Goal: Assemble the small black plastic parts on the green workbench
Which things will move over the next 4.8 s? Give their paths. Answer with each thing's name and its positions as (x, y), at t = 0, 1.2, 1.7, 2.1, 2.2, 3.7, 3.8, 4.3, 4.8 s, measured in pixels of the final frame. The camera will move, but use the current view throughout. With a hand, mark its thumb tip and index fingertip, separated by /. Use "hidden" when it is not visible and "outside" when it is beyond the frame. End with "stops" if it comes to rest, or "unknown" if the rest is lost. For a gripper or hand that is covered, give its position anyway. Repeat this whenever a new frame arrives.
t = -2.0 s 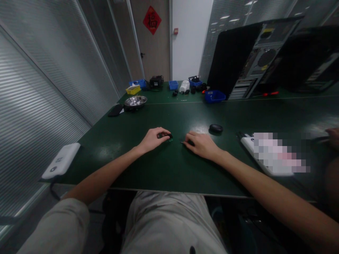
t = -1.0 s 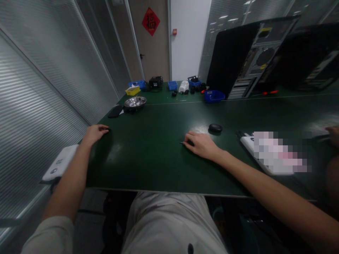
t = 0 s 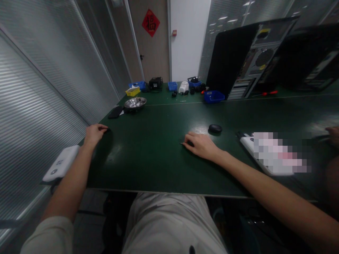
small black plastic part: (105, 129) (106, 129) (106, 129) (107, 129) (106, 129) (168, 147) stops
small dark-handled screwdriver: (189, 143) (187, 222) (183, 226) (181, 228) (180, 229) (187, 150) stops
left hand: (107, 130)/(107, 128) (107, 131)/(108, 129) (108, 131)/(108, 129) (107, 131)/(108, 130) (107, 131)/(108, 129) (174, 151)/(176, 146) (174, 151)/(176, 147) (175, 152)/(177, 149) (175, 154)/(176, 150)
right hand: (185, 144)/(186, 144) (179, 211)/(179, 213) unknown

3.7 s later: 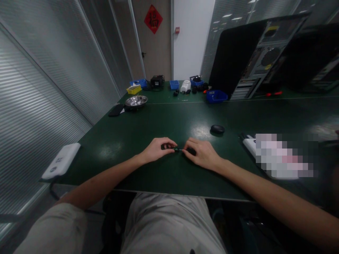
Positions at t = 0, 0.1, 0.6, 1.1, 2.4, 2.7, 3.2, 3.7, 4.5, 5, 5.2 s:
small black plastic part: (169, 147) (170, 147) (170, 148) (170, 149) (170, 152) (171, 152) (175, 155) (177, 152) (108, 125) stops
left hand: (175, 151)/(177, 147) (175, 152)/(177, 147) (176, 153)/(179, 149) (177, 155)/(178, 151) (174, 158)/(178, 148) (173, 158)/(177, 154) (172, 156)/(177, 157) (178, 155)/(182, 153) (109, 126)/(111, 124) stops

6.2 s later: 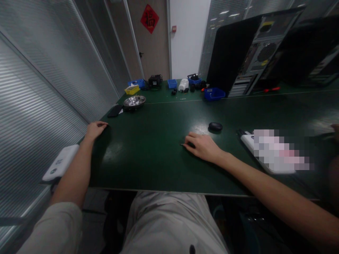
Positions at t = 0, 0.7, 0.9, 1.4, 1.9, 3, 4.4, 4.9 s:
small black plastic part: (104, 126) (103, 126) (103, 126) (103, 126) (167, 141) (169, 147) stops
left hand: (107, 127)/(107, 125) (107, 126)/(107, 125) (109, 126)/(107, 125) (107, 127)/(106, 124) (170, 143)/(172, 139) (174, 150)/(177, 149) (175, 151)/(178, 149) (174, 151)/(179, 146)
right hand: (186, 145)/(187, 145) (186, 146)/(187, 145) (186, 146)/(187, 145) (186, 146)/(187, 145) (185, 146)/(186, 145) (181, 149)/(182, 148) stops

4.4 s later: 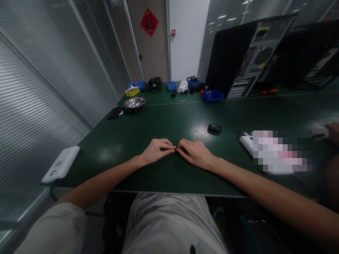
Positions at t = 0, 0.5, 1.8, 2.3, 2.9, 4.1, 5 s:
small black plastic part: (168, 149) (168, 148) (168, 146) (107, 129) (106, 128) (126, 125) (170, 148)
small dark-handled screwdriver: (184, 150) (184, 148) (192, 143) (193, 142) (192, 143) (188, 141) (188, 148)
left hand: (175, 152)/(178, 150) (174, 152)/(178, 147) (168, 149)/(173, 146) (109, 129)/(110, 128) (108, 128)/(109, 127) (128, 127)/(130, 125) (175, 150)/(177, 148)
right hand: (179, 151)/(180, 150) (179, 149)/(181, 148) (187, 143)/(190, 143) (187, 143)/(189, 143) (187, 143)/(190, 143) (187, 145)/(184, 140) (184, 150)/(184, 149)

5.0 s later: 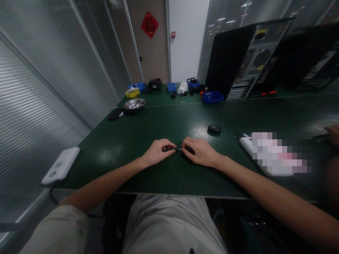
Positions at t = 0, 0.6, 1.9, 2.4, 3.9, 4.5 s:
small black plastic part: (169, 149) (170, 149) (169, 153) (172, 150) (106, 129) (108, 129)
left hand: (175, 151)/(177, 149) (175, 152)/(177, 150) (175, 155)/(182, 150) (176, 152)/(182, 150) (107, 130)/(110, 129) (107, 130)/(110, 129)

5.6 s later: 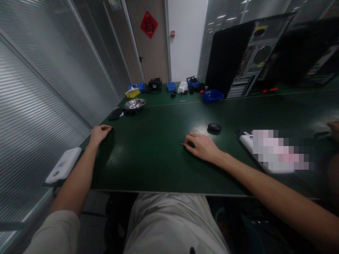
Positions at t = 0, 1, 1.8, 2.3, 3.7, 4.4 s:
small black plastic part: (108, 130) hidden (169, 146) (170, 148) (169, 147) (168, 151)
right hand: (187, 145)/(187, 145) (187, 146)/(187, 145) (183, 148)/(184, 148) (182, 149)/(183, 148) (180, 149)/(181, 148) (185, 147)/(187, 146)

